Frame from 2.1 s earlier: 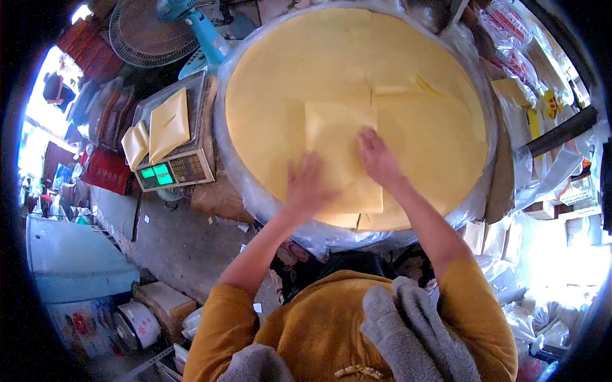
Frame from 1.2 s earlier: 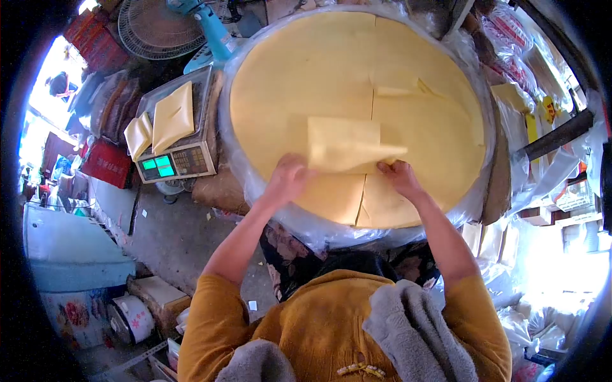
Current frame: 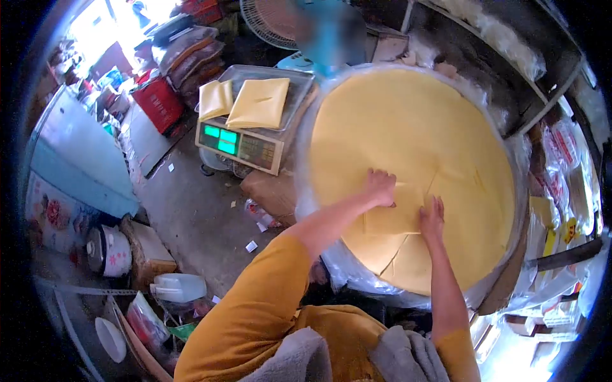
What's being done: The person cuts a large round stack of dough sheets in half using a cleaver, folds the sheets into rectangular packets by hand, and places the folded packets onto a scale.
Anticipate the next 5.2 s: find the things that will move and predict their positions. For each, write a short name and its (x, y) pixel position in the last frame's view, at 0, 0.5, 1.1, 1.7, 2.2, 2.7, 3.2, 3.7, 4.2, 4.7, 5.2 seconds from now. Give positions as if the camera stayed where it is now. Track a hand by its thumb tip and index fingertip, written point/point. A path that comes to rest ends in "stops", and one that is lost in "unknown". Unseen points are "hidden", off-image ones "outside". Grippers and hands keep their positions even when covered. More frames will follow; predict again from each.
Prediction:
yellow dough sheet: (394, 208) (383, 179) (363, 185) (262, 102) (264, 101) (267, 98) stops
yellow dough sheet: (467, 196) (467, 196) (467, 196) (467, 196) (467, 196) (467, 196) (467, 196) (467, 196) (470, 236) (470, 236) (474, 228)
left hand: (391, 205)/(390, 181) (363, 191)/(362, 180) (337, 195)/(338, 162) (248, 105)/(246, 90) (247, 108)/(234, 102) (249, 104)/(244, 111) (256, 95)/(246, 81) (367, 245)/(377, 241) (390, 275)/(397, 273) (414, 271)/(409, 261) (407, 274)/(416, 263)
right hand: (423, 209)/(432, 196) (416, 207)/(412, 198) (388, 185)/(383, 174) (403, 228)/(408, 214) (404, 230)/(409, 215) (405, 231)/(410, 215) (406, 231)/(412, 216) (399, 284)/(409, 267) (419, 268)/(418, 268) (422, 269)/(423, 273) (422, 271)/(434, 257)

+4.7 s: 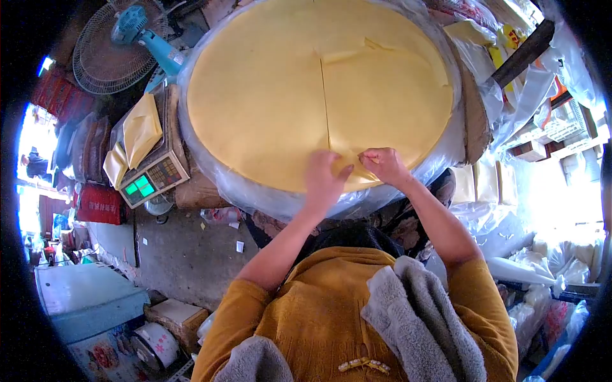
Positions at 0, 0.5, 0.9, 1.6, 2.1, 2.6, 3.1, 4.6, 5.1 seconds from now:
yellow dough sheet: (384, 94) (384, 85) (392, 14) (383, 92) (319, 70) (323, 92) (328, 107) (322, 90) (315, 98)
left hand: (351, 166)/(338, 160) (352, 173)/(354, 157) (357, 156)/(354, 154) (261, 78)/(265, 79) (183, 100)/(183, 98) (201, 110)/(200, 117) (237, 86)/(240, 66) (308, 112)/(307, 90) (287, 108)/(288, 95)
right hand: (363, 158)/(369, 161) (363, 160)/(366, 138) (492, 21)/(479, 4) (537, 115)/(534, 116) (493, 133)/(488, 123) (461, 158)/(460, 155) (464, 159)/(465, 155) (362, 50)/(367, 47) (351, 100)/(342, 86)

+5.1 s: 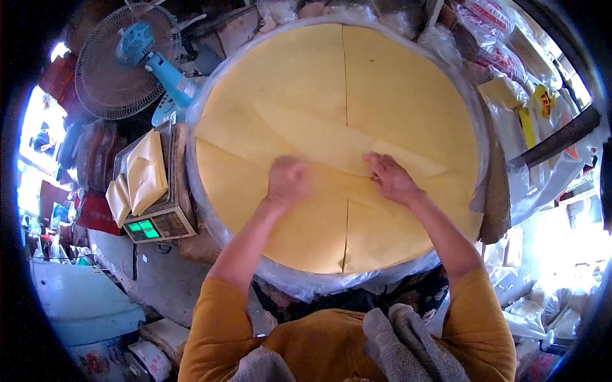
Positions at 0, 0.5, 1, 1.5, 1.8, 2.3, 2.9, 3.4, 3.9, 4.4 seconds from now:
yellow dough sheet: (337, 164) (344, 162) (359, 167) (354, 163) (354, 160) (366, 164) (364, 159) (361, 147) (364, 186) (365, 188)
right hand: (377, 177)/(369, 160) (379, 168)/(379, 147) (436, 166)/(436, 163) (400, 206)/(384, 189) (394, 206)/(382, 195) (396, 208)/(402, 208) (376, 218)/(383, 195) (393, 126)/(399, 120) (392, 133)/(391, 128) (387, 161)/(393, 144)

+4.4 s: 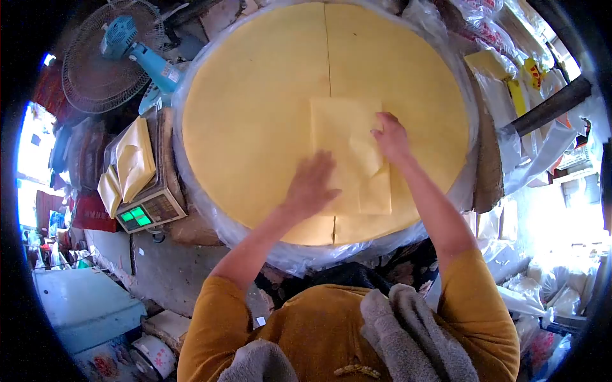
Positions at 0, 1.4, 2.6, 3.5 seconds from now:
yellow dough sheet: (351, 156) (347, 150) (304, 182) (134, 158)
left hand: (340, 191)/(334, 161) (312, 161)/(305, 147) (289, 186)/(284, 165) (123, 172)/(117, 175)
right hand: (373, 129)/(378, 112) (379, 153)/(388, 158) (392, 162)/(397, 147) (390, 162)/(395, 147)

